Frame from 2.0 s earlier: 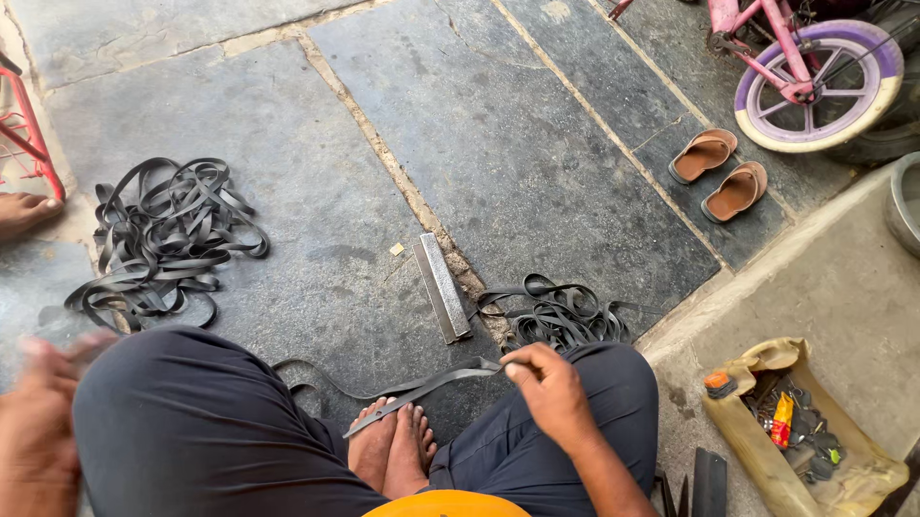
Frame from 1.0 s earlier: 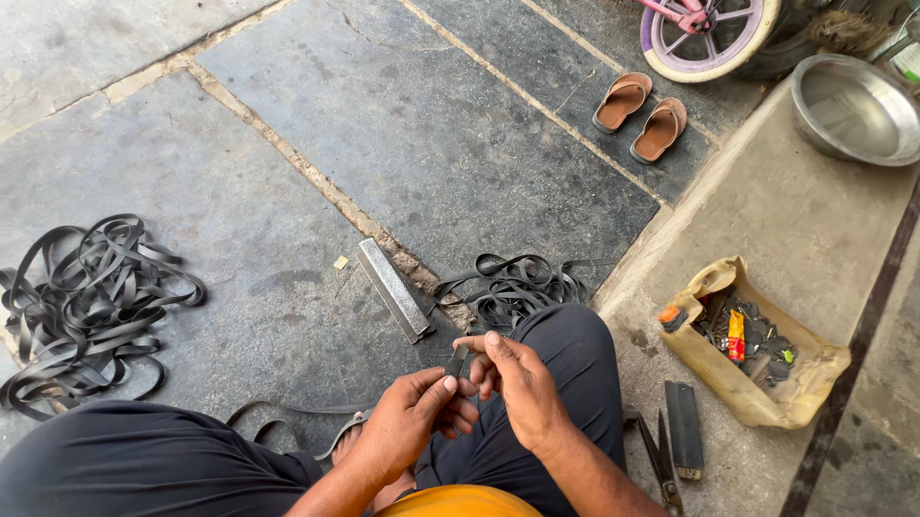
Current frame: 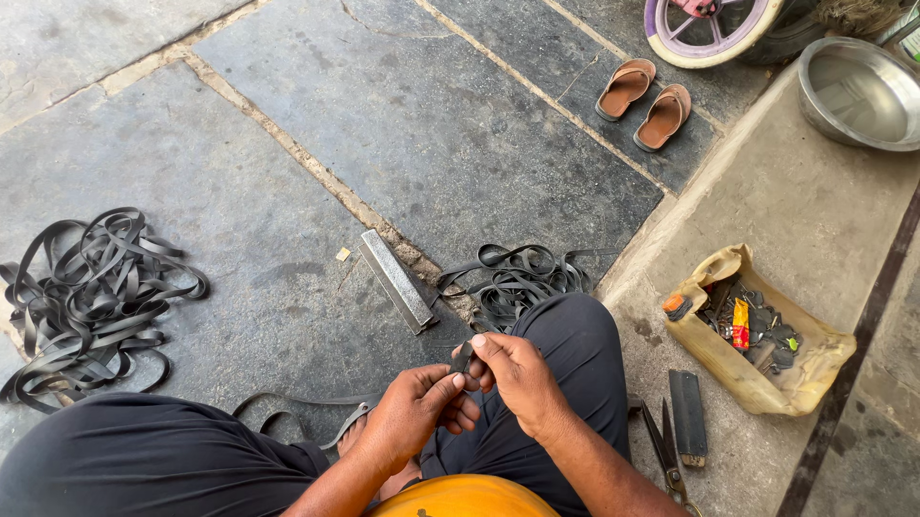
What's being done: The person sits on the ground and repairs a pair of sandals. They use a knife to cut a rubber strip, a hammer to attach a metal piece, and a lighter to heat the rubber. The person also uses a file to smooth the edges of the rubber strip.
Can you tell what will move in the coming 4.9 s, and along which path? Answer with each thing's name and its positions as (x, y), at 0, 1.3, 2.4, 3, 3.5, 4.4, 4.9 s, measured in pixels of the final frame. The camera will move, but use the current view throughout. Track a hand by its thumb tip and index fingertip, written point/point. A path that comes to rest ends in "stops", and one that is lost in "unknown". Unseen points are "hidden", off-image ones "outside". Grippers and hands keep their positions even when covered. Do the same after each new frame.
black rubber strip: (461, 360) (457, 363) (435, 364) (445, 367) (454, 363) stops
brass-handled scissors: (670, 468) (670, 468) (686, 461) (685, 472) (613, 394) (478, 403) (476, 403)
left hand: (458, 374)/(475, 388) (448, 371)/(454, 356) (425, 366)/(433, 364) (435, 367)/(440, 370) (449, 356)/(453, 366) stops
right hand: (477, 335)/(457, 356) (472, 357)/(473, 355) (670, 474)/(695, 446) outside/(694, 485) (587, 450)/(597, 412) (479, 462)/(494, 444) (480, 460)/(493, 447)

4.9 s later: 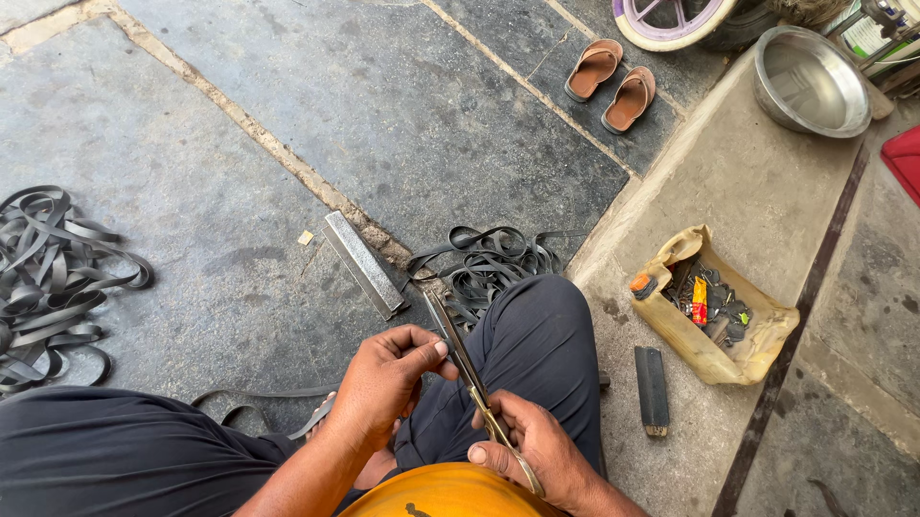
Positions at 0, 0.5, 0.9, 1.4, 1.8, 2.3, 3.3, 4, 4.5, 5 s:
black rubber strip: (444, 349) (444, 340) (447, 329) (453, 341) (458, 356) (458, 366) (463, 357) (456, 371) (456, 380) (404, 332)
brass-handled scissors: (476, 391) (488, 389) (651, 392) (641, 451) stops
dark sanding block with wooden core: (653, 391) (653, 391) (653, 391) (653, 391) (653, 391) (653, 391) (653, 391) (653, 391) (653, 391) (646, 370)
left hand: (441, 345)/(443, 352) (436, 342)/(441, 352) (434, 339)/(435, 303) (442, 350)/(453, 361) (450, 361)/(454, 380) (455, 364)/(456, 386) (453, 363)/(450, 386) (457, 367)/(452, 390) (444, 390)/(453, 387) (395, 349)/(404, 338)
right hand: (471, 444)/(480, 430) (482, 444)/(493, 426) (634, 429)/(663, 425) (623, 421)/(637, 395) (464, 375)/(468, 353) (468, 367)/(469, 360) (481, 353)/(478, 340) (464, 370)/(466, 365) (468, 375)/(477, 369) (643, 377)/(671, 369)

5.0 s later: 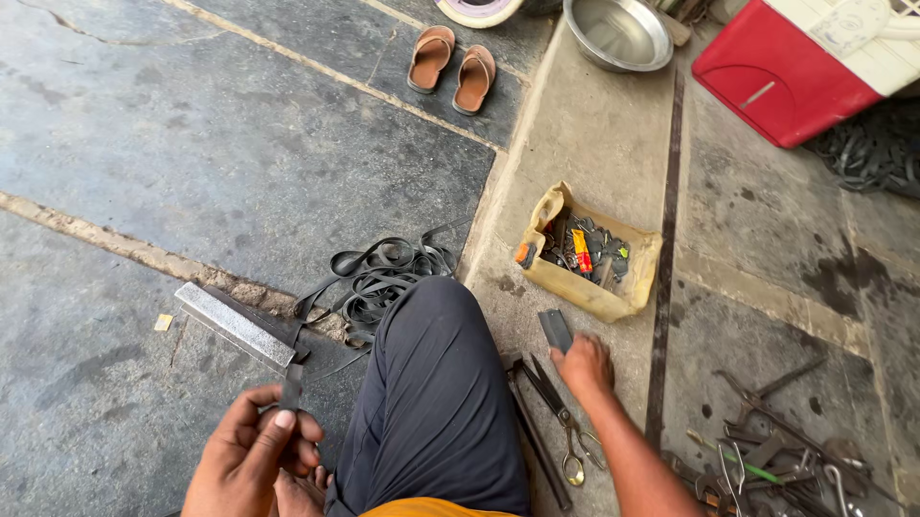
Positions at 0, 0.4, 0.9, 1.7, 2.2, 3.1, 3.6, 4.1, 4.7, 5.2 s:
black rubber strip: (292, 391) (278, 384) (294, 398) (290, 430) (297, 427) (309, 431) (331, 429) (319, 418) (302, 433) (313, 434)
dark sanding block with wooden core: (558, 335) (527, 301) (363, 384) (307, 472) (295, 463) (328, 395) (336, 343) (331, 380) (311, 472) (323, 371)
left hand: (284, 413)/(294, 397) (272, 408)/(275, 367) (289, 425)/(291, 380) (290, 426)/(299, 410) (297, 426)/(308, 413) (317, 437)/(325, 425) (326, 447)/(334, 426) (311, 440)/(319, 411) (302, 442)/(314, 427) (316, 440)/(322, 430)
right hand: (555, 343)/(577, 327) (505, 319)/(532, 288) (383, 344)/(353, 366) (308, 438)/(326, 347) (297, 412)/(312, 325) (328, 370)/(347, 299) (338, 346)/(365, 279) (331, 360)/(351, 288) (308, 419)/(321, 338) (327, 365)/(347, 299)

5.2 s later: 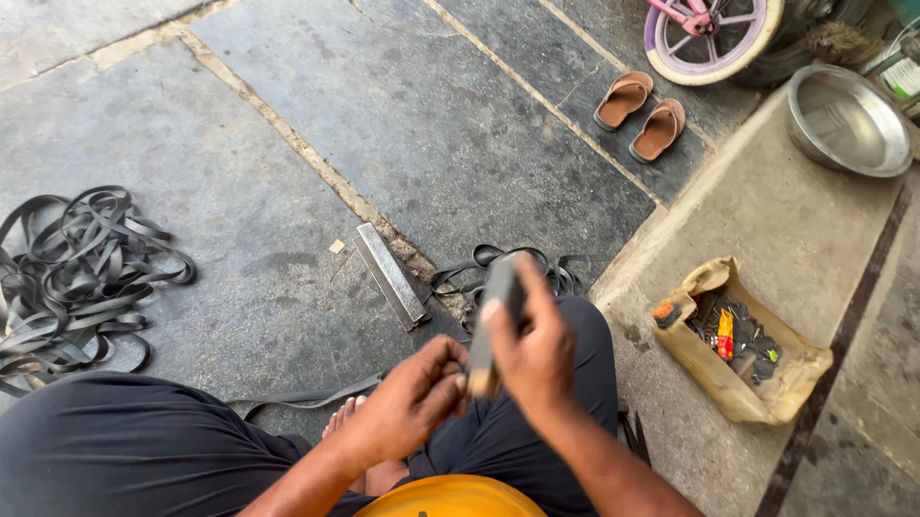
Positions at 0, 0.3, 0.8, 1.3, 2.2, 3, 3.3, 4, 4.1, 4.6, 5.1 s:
black rubber strip: (464, 373) (447, 364) (459, 366) (473, 370) (477, 362) (479, 373) (469, 367) (448, 348) (454, 362) (465, 368) (455, 338)
dark sanding block with wooden core: (496, 325) (472, 405) (487, 345) (514, 313) (533, 320) (524, 306) (495, 351) (478, 408) (478, 386) (495, 334) (506, 349)
left hand: (466, 379)/(471, 374) (453, 364)/(459, 364) (463, 368)/(468, 365) (465, 379)/(474, 368) (464, 373)/(478, 362) (470, 384)/(482, 369) (470, 375)/(480, 366) (444, 356)/(454, 346) (457, 366)/(470, 361) (465, 380)/(476, 367) (445, 352)/(455, 343)
right hand: (494, 323)/(523, 277) (471, 372)/(494, 304) (483, 330)/(513, 275) (510, 313)/(543, 268) (523, 316)/(559, 267) (521, 299)/(558, 256) (494, 330)/(519, 278) (475, 376)/(508, 306) (472, 355)/(500, 290) (493, 325)/(519, 275) (523, 347)/(507, 309)

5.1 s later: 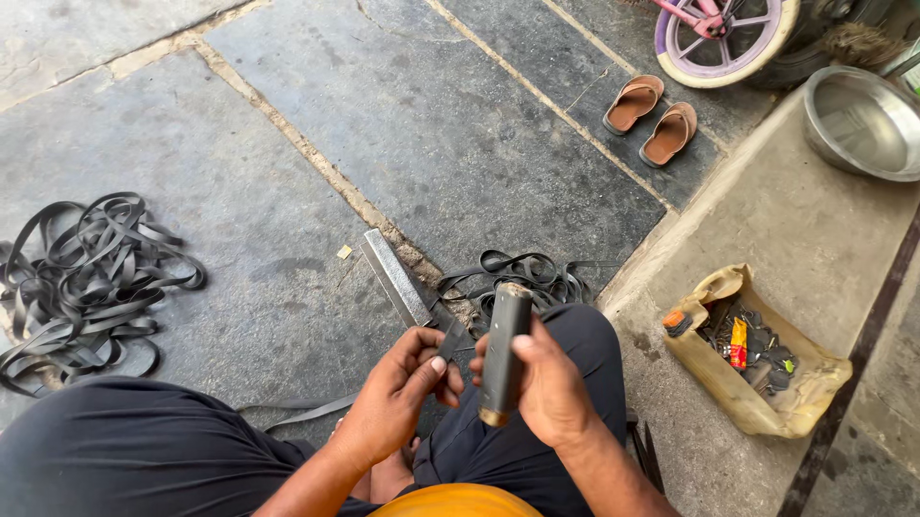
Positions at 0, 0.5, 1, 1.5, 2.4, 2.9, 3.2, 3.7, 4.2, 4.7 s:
black rubber strip: (451, 343) (454, 365) (450, 370) (448, 371) (458, 375) (475, 381) (457, 372) (468, 370) (481, 378) (478, 369)
dark sanding block with wooden core: (503, 353) (497, 335) (473, 417) (472, 418) (481, 389) (508, 332) (483, 419) (495, 358) (520, 323) (535, 314)
left hand: (441, 358)/(452, 348) (449, 366)/(452, 366) (451, 373)/(458, 363) (452, 373)/(463, 366) (459, 381)/(471, 373) (472, 392)/(488, 377) (458, 380)/(474, 358) (466, 383)/(480, 367) (478, 389)/(492, 368) (472, 379)/(483, 361)
right hand: (520, 351)/(504, 312) (475, 350)/(487, 315) (481, 382)/(505, 316) (473, 378)/(497, 308) (487, 349)/(511, 294) (510, 315)/(538, 270) (482, 388)/(504, 321) (504, 331)/(525, 281) (529, 309)/(558, 262) (532, 306)/(566, 259)

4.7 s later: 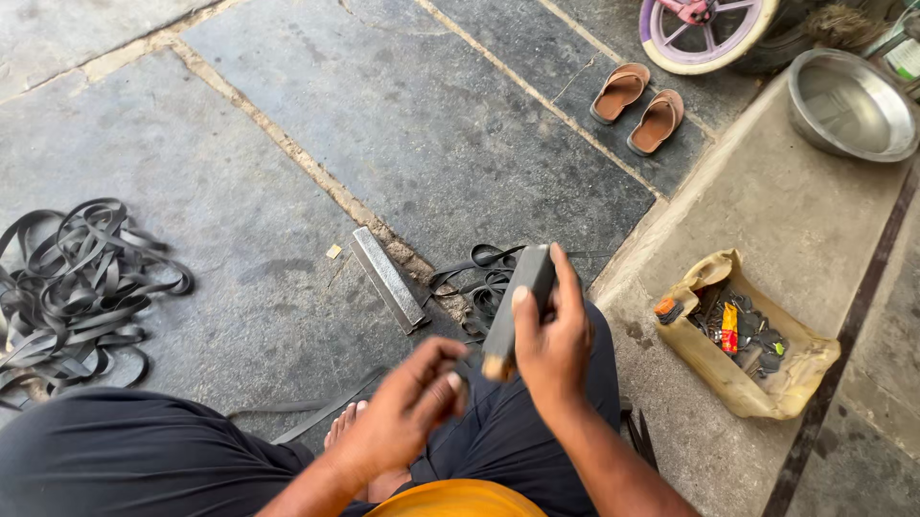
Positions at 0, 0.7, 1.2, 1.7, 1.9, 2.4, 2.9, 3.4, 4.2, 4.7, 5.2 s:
black rubber strip: (463, 369) (445, 369) (461, 379) (464, 378) (445, 366) (390, 342) (436, 352) (450, 360) (413, 369) (420, 363) (449, 355)
dark sanding block with wooden core: (517, 312) (470, 369) (494, 325) (518, 300) (474, 421) (656, 330) (662, 402) stops
yellow and red glue tube: (729, 327) (729, 327) (729, 327) (729, 327) (729, 327) (729, 327) (729, 327) (729, 327) (729, 327) (763, 304) hidden
left hand: (457, 379)/(468, 361) (447, 376)/(456, 367) (460, 389)/(469, 381) (459, 391)/(477, 368) (445, 376)/(459, 356) (391, 339)/(400, 330) (437, 360)/(446, 334) (450, 375)/(447, 319) (405, 373)/(411, 378) (416, 367)/(423, 377) (429, 363)/(443, 370)
right hand: (514, 304)/(547, 256) (474, 335)/(496, 281) (498, 309)/(524, 263) (514, 292)/(547, 249) (478, 365)/(500, 304) (641, 355)/(673, 313) (536, 388)/(519, 357) (483, 350)/(471, 342) (714, 302)/(716, 298) (746, 320)/(750, 316) (473, 383)/(479, 354)

